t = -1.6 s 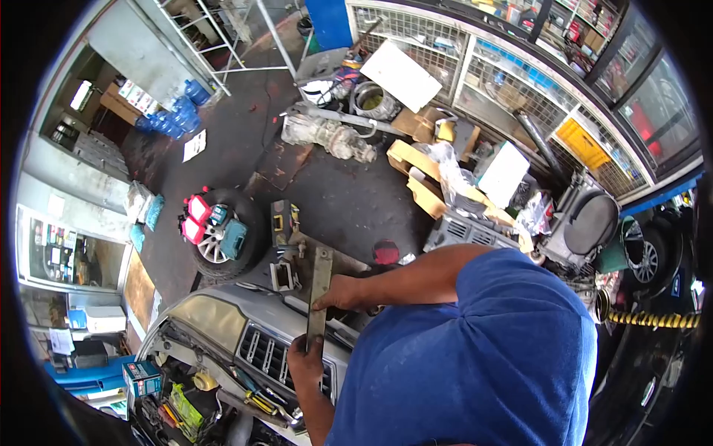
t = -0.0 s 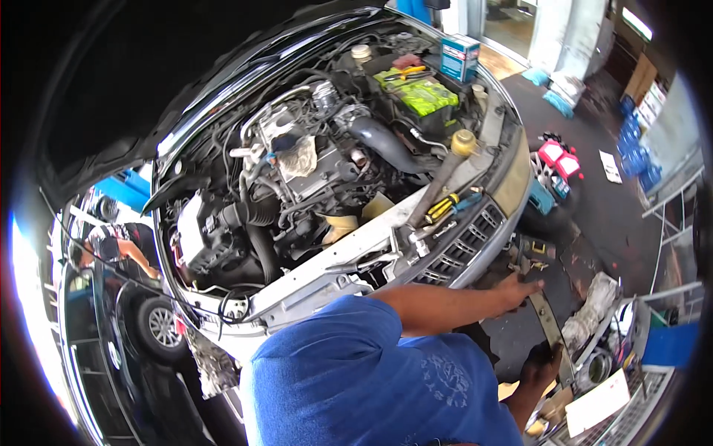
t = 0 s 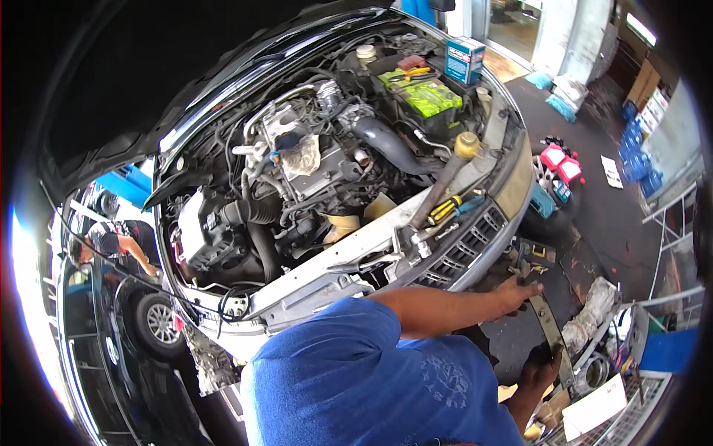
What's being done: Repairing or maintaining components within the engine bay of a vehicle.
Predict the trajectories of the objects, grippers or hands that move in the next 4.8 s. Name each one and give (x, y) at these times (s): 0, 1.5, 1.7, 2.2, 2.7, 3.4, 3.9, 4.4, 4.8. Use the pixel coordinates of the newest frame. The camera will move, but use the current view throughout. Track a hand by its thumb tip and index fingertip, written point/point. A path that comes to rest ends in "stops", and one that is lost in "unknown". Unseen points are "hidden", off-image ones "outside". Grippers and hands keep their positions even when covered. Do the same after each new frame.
flat metal bar with holes and bolt: (547, 323) (539, 276) (533, 275) (522, 241) (484, 222) (485, 241) (481, 257) (480, 261) (469, 258)
dirty blue and beige rag: (297, 153) (294, 146) (274, 138) (273, 247) (297, 306) (300, 271) hidden hidden hidden
left hand: (541, 286)/(527, 282) (302, 158)/(292, 155) (278, 149)/(269, 150) (263, 270)/(264, 264) (297, 323)/(292, 321) (305, 268)/(297, 261) (421, 264)/(428, 266) (420, 258)/(430, 261) (413, 257)/(420, 264)
right hand: (562, 346)/(555, 342) (558, 285)/(547, 284) (555, 282)/(544, 281) (543, 243)/(538, 242) (509, 219)/(505, 221) (498, 238)/(492, 234) (489, 253)/(486, 250) (486, 258)/(483, 252) (480, 255)/(475, 249)

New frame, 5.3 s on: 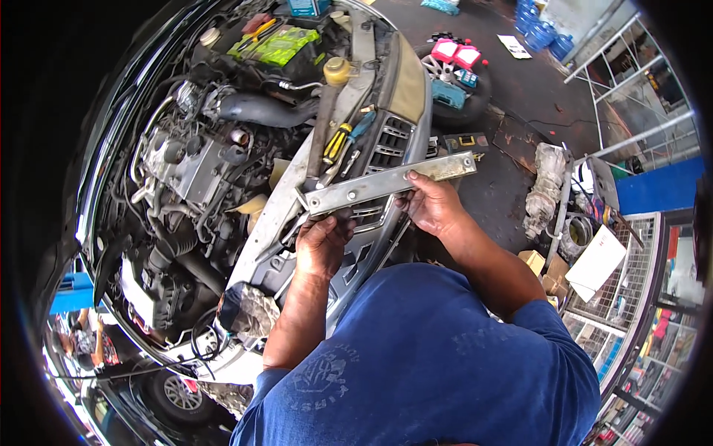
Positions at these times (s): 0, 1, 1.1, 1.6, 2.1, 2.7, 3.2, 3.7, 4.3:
flat metal bar with holes and bolt: (390, 183) (351, 192) (351, 195) (340, 194) (252, 187) (139, 174) (145, 154) (151, 149) (153, 149)
small metal spacer piece: hidden hidden hidden (329, 175) (421, 186) hidden hidden hidden hidden
left hand: (329, 218)/(334, 205) (319, 184)/(327, 180) (319, 188)/(327, 184) (314, 196)/(322, 193) (235, 203)/(242, 197) (134, 183)/(136, 178) (138, 165)/(140, 162) (140, 158)/(143, 155) (143, 160)/(147, 156)
right hand: (412, 173)/(406, 169) (329, 190)/(317, 188) (329, 194)/(318, 190) (343, 168)/(345, 162) (412, 168)/(411, 170) (368, 173)/(379, 135) (372, 181)/(390, 143) stops

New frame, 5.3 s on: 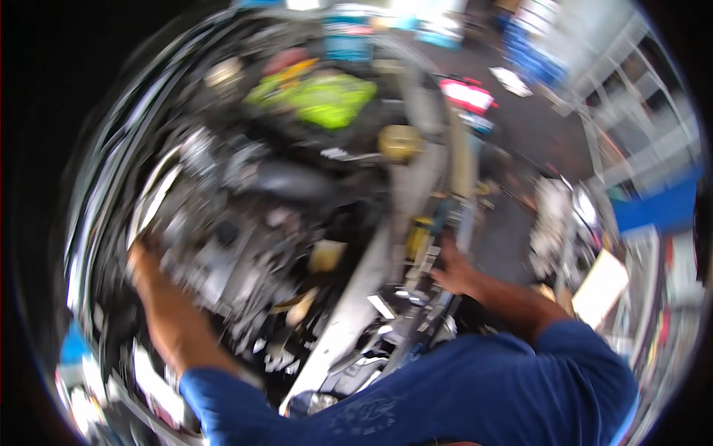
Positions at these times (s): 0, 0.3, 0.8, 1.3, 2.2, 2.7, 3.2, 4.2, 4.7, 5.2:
flat metal bar with holes and bolt: (154, 206) (158, 191) (157, 201) (160, 203) (159, 203) (153, 216) (153, 215) (173, 294) (361, 306) (364, 326)
left hand: (180, 205)/(177, 206) (332, 117)/(331, 119) (377, 102)/(377, 107) (426, 99)/(427, 105) (158, 197)/(163, 195) (145, 225)/(150, 221) (143, 229)/(146, 222) (163, 317)/(162, 312) (337, 328)/(343, 322) (349, 344)/(353, 337)
right hand: (437, 271)/(449, 234) (415, 271)/(430, 227) unknown

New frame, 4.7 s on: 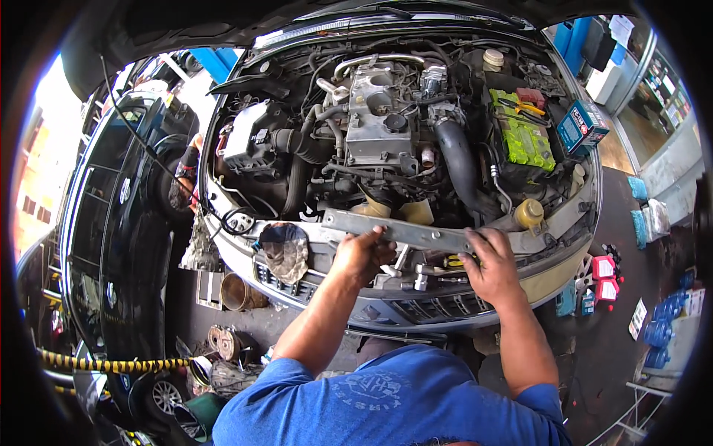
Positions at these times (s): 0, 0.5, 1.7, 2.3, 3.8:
flat metal bar with holes and bolt: (403, 232) (388, 244) (375, 230) (381, 235) (389, 187)
left hand: (377, 225)/(383, 229) (367, 241)/(374, 243) (370, 229)/(374, 232) (380, 241)/(387, 247) (369, 179)/(374, 182)
right hand: (465, 257)/(470, 234) (448, 262)/(445, 252) (411, 245)/(407, 234) (388, 249)/(386, 241) (452, 208)/(454, 215)

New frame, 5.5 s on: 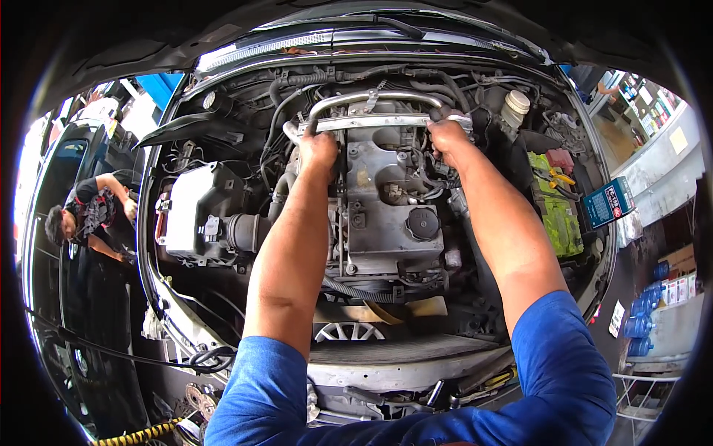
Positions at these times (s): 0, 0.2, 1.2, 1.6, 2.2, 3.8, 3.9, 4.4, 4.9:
flat metal bar with holes and bolt: (384, 120) (390, 123) (376, 124) (372, 121) (372, 117) (341, 82) (375, 116) (368, 125) (372, 124)
small metal spacer piece: (437, 115) (465, 128) (520, 285) (538, 393) outside hidden hidden (535, 325) (434, 118)
left hand: (335, 136)/(327, 122) (325, 141)/(316, 132) (395, 147)/(383, 139) (383, 136)/(375, 134) (381, 138)/(371, 132) (351, 126)/(342, 123) (355, 130)/(349, 126) (374, 148)/(361, 137) (388, 151)/(375, 128)
right hand: (433, 124)/(434, 136) (452, 118)/(443, 119) (527, 279)/(521, 277) (544, 403)/(539, 405) outside outside outside/(494, 444) (537, 331)/(533, 322) (429, 124)/(429, 116)

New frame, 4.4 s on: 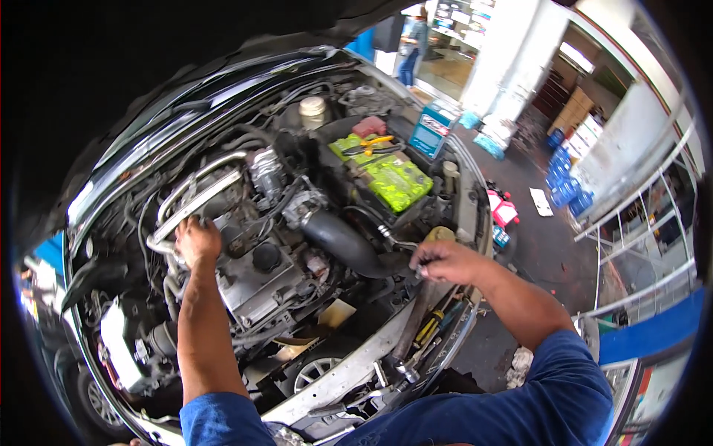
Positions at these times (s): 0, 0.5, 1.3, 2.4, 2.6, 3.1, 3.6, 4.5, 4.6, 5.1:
small metal spacer piece: (420, 270) (237, 166) hidden hidden hidden hidden hidden hidden hidden hidden
left hand: (208, 220)/(196, 217) (219, 215)/(202, 202) (224, 212)/(203, 200) (223, 213)/(203, 204) (224, 211)/(203, 202) (227, 210)/(207, 203) (223, 212)/(208, 203) (221, 212)/(209, 201) stops
right hand: (425, 273)/(417, 269) (235, 174)/(234, 167) (223, 176)/(220, 172) (220, 180)/(225, 169) (220, 181)/(224, 171) (219, 181)/(225, 165) (191, 189)/(193, 184) unknown

